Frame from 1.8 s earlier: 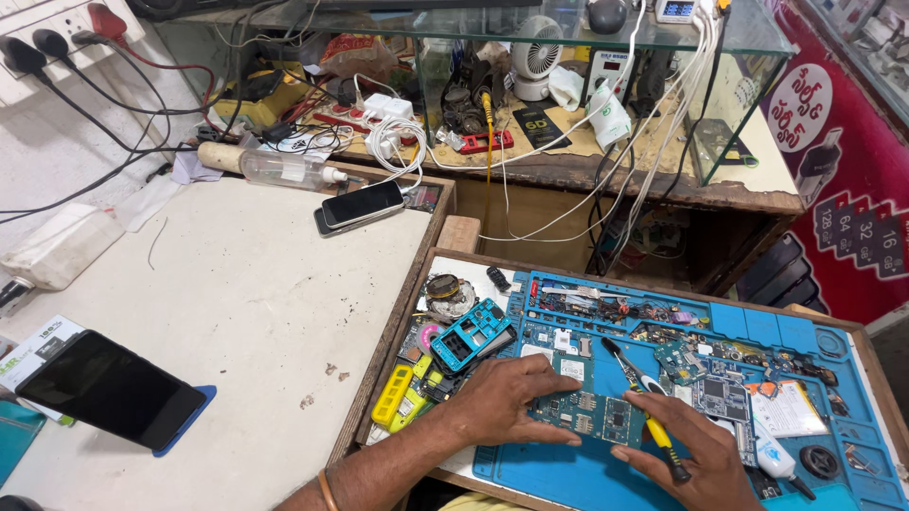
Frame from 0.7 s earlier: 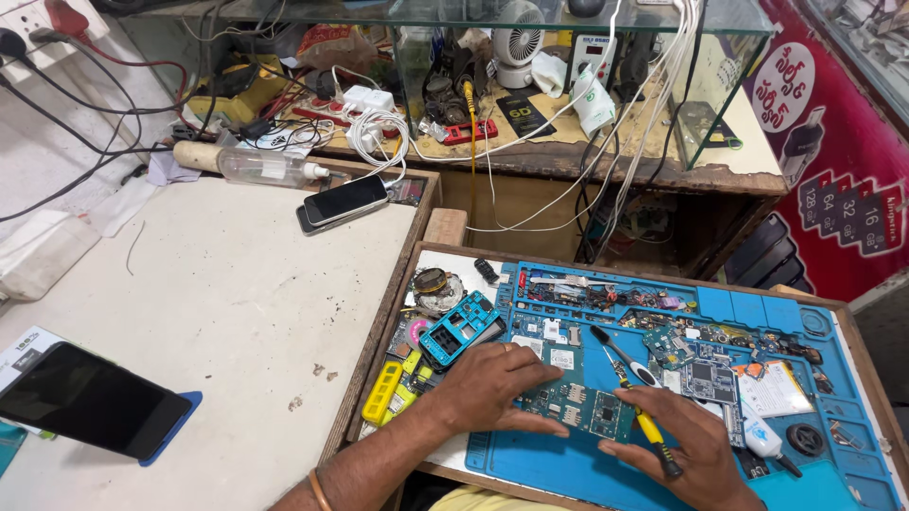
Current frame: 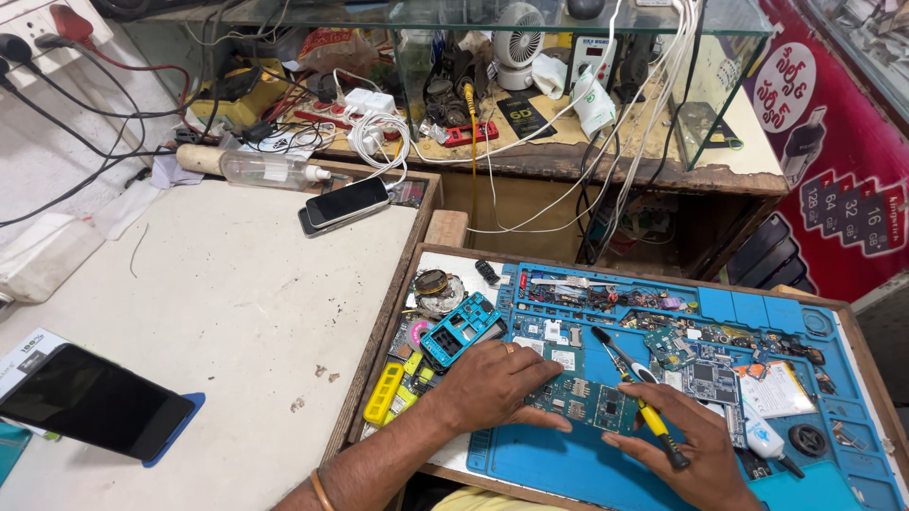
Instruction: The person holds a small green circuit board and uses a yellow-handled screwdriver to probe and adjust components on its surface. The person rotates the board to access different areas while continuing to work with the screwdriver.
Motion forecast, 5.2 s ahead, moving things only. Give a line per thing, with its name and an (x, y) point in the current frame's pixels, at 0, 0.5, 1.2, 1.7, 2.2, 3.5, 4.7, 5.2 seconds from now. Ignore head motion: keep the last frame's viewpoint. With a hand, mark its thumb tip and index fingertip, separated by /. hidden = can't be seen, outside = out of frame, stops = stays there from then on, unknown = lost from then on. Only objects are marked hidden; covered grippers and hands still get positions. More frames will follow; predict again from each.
left hand: (560, 435)/(552, 372) (558, 425)/(556, 360) (564, 434)/(561, 371) (573, 446)/(574, 383) (558, 435)/(553, 372) (549, 430)/(540, 366) (570, 395)/(565, 351) (562, 390)/(553, 370)

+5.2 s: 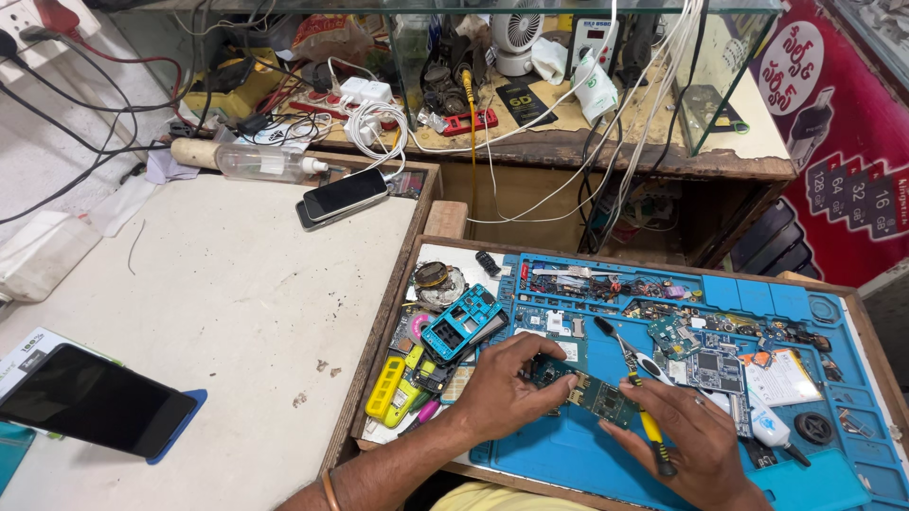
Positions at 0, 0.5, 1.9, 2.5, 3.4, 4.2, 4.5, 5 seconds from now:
left hand: (566, 383)/(557, 362) (567, 385)/(567, 365) (567, 385)/(563, 374) (564, 388)/(557, 374) outside/(618, 483) outside/(586, 488) outside/(587, 481) outside/(650, 478)

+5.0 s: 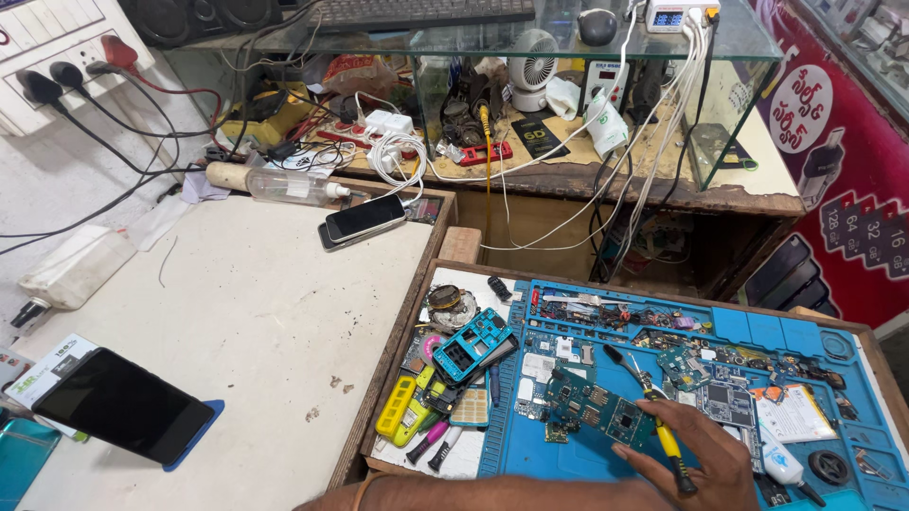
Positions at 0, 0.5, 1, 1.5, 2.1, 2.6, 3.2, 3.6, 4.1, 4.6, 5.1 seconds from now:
small green circuit board: (595, 407) (624, 398) (593, 409) (583, 416) (582, 429) (581, 426) (604, 430) (611, 460) (604, 465) (603, 462) (607, 442)
yellow-handled screwdriver: (665, 437) (696, 428) (666, 448) (650, 455) (639, 465) (640, 462) (672, 437) (672, 439) (664, 443) (664, 441) (672, 434)
left hand: outside/(660, 502) (592, 432)/(578, 344) (576, 419)/(567, 377) (570, 410)/(558, 383) (570, 416)/(562, 387) (567, 412)/(561, 390) (578, 450)/(585, 412) outside/(596, 452) (558, 505)/(595, 457) (555, 495)/(593, 452) (571, 509)/(583, 430)
right hand: (624, 456)/(642, 404) (650, 447)/(674, 395) (626, 461)/(646, 410) (613, 466)/(628, 418) (604, 479)/(618, 434) (600, 471)/(619, 430) (645, 456)/(649, 407) (662, 454)/(648, 417) (657, 462)/(641, 422) (657, 461)/(641, 419) (652, 461)/(645, 411)

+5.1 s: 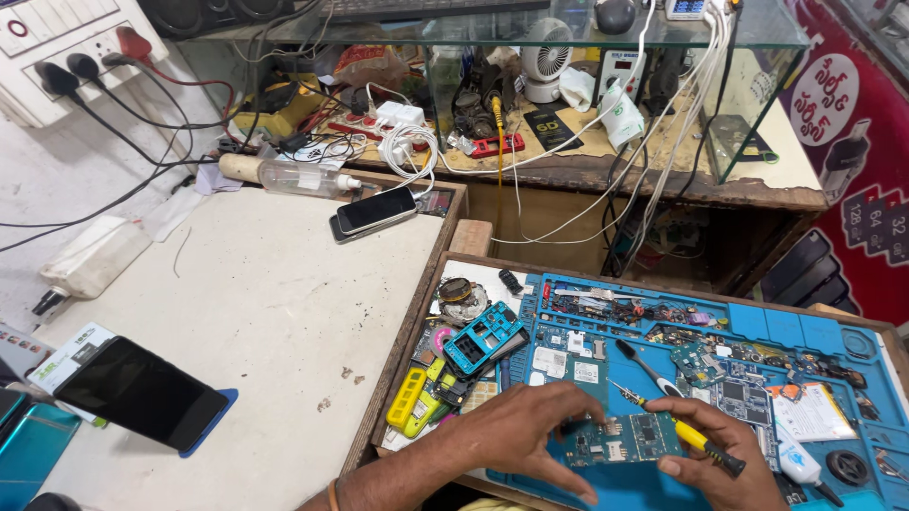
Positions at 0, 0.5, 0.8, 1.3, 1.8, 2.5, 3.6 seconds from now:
small green circuit board: (619, 439) (608, 429) (603, 429) (607, 437) (614, 436) (609, 433) (621, 423)
yellow-handled screwdriver: (686, 433) (678, 436) (673, 441) (676, 452) (684, 456) (678, 450) (690, 439)
left hand: (582, 504)/(595, 426) (588, 466)/(588, 402) (579, 464)/(586, 404) (580, 470)/(593, 407) (591, 465)/(600, 403) (586, 460)/(590, 402) (580, 453)/(573, 385)
right hand: (665, 459)/(658, 409) (645, 464)/(650, 406) (630, 470)/(641, 408) (632, 472)/(644, 417) (638, 480)/(652, 416) (635, 472)/(645, 417) (648, 468)/(660, 409)

